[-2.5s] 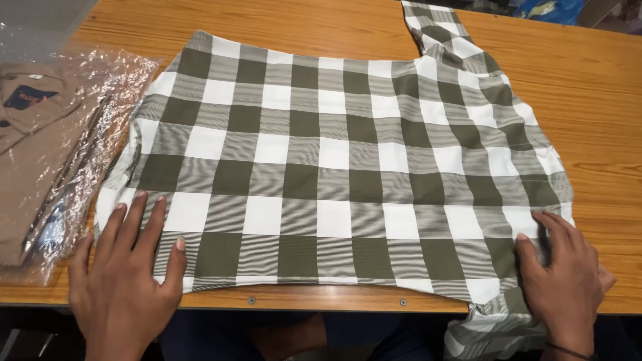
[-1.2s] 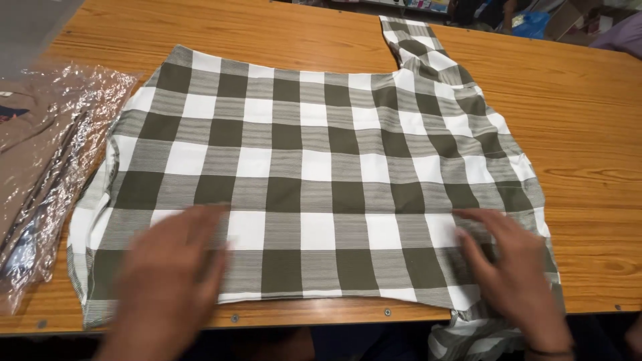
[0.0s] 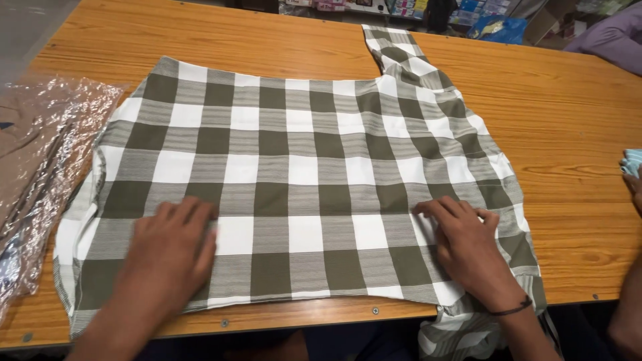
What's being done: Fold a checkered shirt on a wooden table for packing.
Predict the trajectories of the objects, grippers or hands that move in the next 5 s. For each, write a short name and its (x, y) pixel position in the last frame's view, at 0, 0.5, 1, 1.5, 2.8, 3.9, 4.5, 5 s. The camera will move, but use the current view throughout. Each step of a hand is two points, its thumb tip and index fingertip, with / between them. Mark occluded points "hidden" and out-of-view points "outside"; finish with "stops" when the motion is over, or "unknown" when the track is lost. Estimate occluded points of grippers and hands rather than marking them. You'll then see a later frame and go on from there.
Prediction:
left hand: (216, 236)/(213, 214) (124, 236)/(119, 221) (140, 227)/(129, 212) (370, 239)/(373, 221) (154, 231)/(148, 222) (155, 286)/(155, 256) (107, 345)/(123, 312) (105, 335)/(118, 315)
right hand: (443, 233)/(418, 213) (503, 240)/(476, 212) (529, 227)/(507, 210) (401, 228)/(386, 213) (358, 228)/(335, 221) unknown

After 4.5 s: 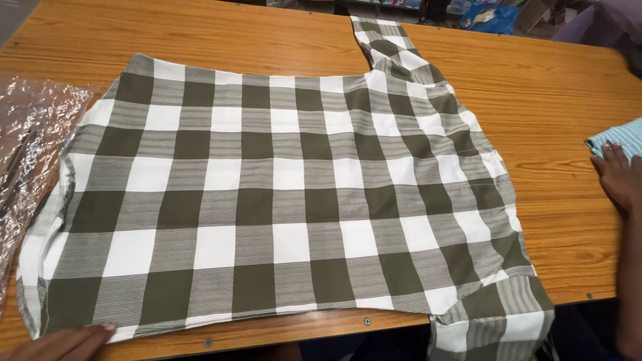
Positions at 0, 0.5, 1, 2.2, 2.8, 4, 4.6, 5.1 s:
green and white checkered shirt: (289, 195) (290, 196) (288, 196) (316, 173) (316, 172) (313, 160) (301, 154) (301, 163)
left hand: (94, 360)/(111, 325) (94, 349)/(107, 327) (92, 346)/(106, 319) (98, 168)/(89, 145) (129, 167)/(126, 149) (116, 164)/(121, 141) (124, 159)/(115, 138) (111, 166)/(113, 150)
right hand: (601, 163)/(597, 152) (603, 171)/(595, 153) (612, 170)/(596, 153) outside (573, 159)/(589, 73) (597, 151)/(593, 144) (425, 138)/(425, 115) (427, 140)/(426, 117)

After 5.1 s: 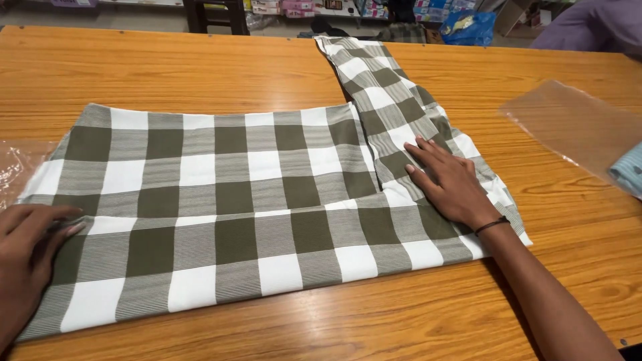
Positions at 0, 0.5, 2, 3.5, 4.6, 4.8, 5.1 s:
left hand: (69, 231)/(71, 213) (66, 227)/(62, 211) (355, 270)/(351, 225) (136, 291)/(122, 226) (110, 273)/(87, 228) stops
right hand: (411, 170)/(408, 145) (410, 172)/(408, 146) (361, 241)/(344, 195) (355, 250)/(339, 200) (418, 222)/(423, 170) (433, 218)/(434, 170) (453, 212)/(452, 171)

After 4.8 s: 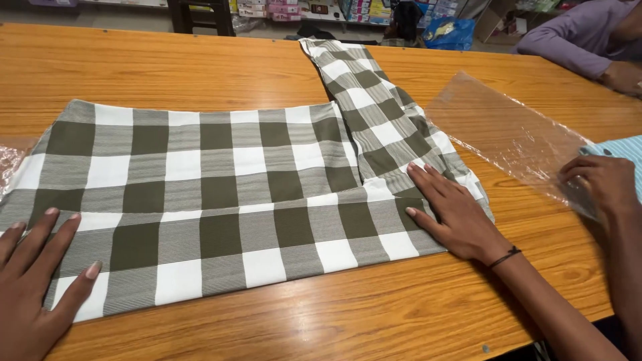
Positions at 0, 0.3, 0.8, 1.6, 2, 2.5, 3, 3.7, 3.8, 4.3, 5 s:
green and white checkered shirt: (269, 197) (269, 197) (269, 197) (262, 199) (254, 197) (249, 198) (261, 199) (261, 198) stops
left hand: (94, 270)/(69, 228) (91, 273)/(69, 226) (101, 274)/(69, 223) (105, 273)/(81, 222) (102, 270)/(77, 218) (185, 282)/(187, 236) (347, 180)/(331, 162) (189, 209)/(157, 147) (167, 255)/(129, 195) (196, 295)/(201, 262) (80, 295)/(68, 245)
right hand: (411, 212)/(411, 168) (429, 207)/(428, 169) (431, 205)/(430, 171) (376, 89)/(393, 82) (360, 78)/(357, 57) (316, 273)/(290, 261) (391, 197)/(383, 176) (392, 201)/(388, 181) (390, 202)/(387, 181) (390, 203)/(385, 182) (388, 224)/(383, 198)

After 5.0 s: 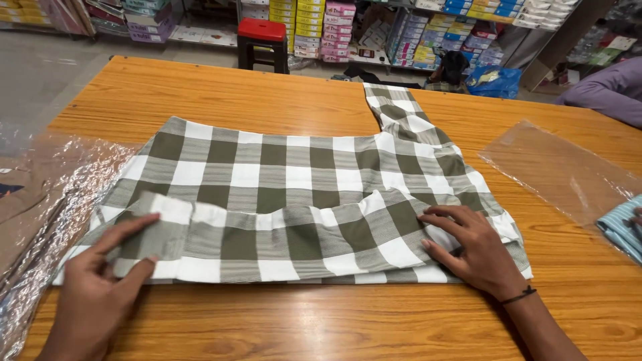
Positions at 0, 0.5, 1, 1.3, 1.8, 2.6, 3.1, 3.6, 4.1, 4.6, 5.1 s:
left hand: (158, 264)/(156, 222) (144, 252)/(140, 231) (136, 240)/(134, 214) (144, 244)/(134, 215) (141, 230)/(132, 199) (128, 227)/(123, 195) (133, 233)/(125, 200) (130, 231)/(123, 198) (142, 235)/(134, 211) (243, 258)/(253, 211) (191, 266)/(196, 207)
right hand: (425, 245)/(422, 220) (420, 267)/(420, 230) (429, 274)/(434, 269) (429, 277)/(435, 272) (427, 283)/(434, 277) (434, 278)/(427, 273) (433, 285)/(428, 277) (431, 287)/(427, 280) (433, 240)/(430, 234) (404, 245)/(393, 204) (403, 247)/(393, 205)

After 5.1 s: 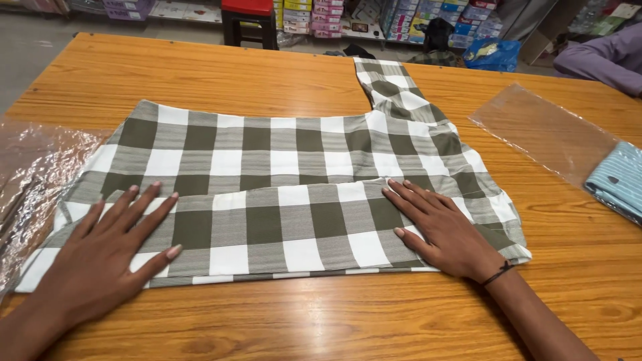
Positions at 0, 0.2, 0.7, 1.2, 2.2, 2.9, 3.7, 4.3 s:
left hand: (174, 259)/(177, 197) (162, 259)/(163, 196) (203, 290)/(236, 267) (213, 290)/(226, 272) (196, 294)/(210, 275) (182, 295)/(201, 278) (176, 267)/(167, 219) (177, 263)/(167, 206)
right hand: (397, 232)/(386, 189) (396, 234)/(388, 190) (377, 284)/(376, 265) (386, 284)/(371, 274) (387, 288)/(373, 277) (386, 287)/(373, 276) (405, 241)/(398, 212) (401, 235)/(399, 184)

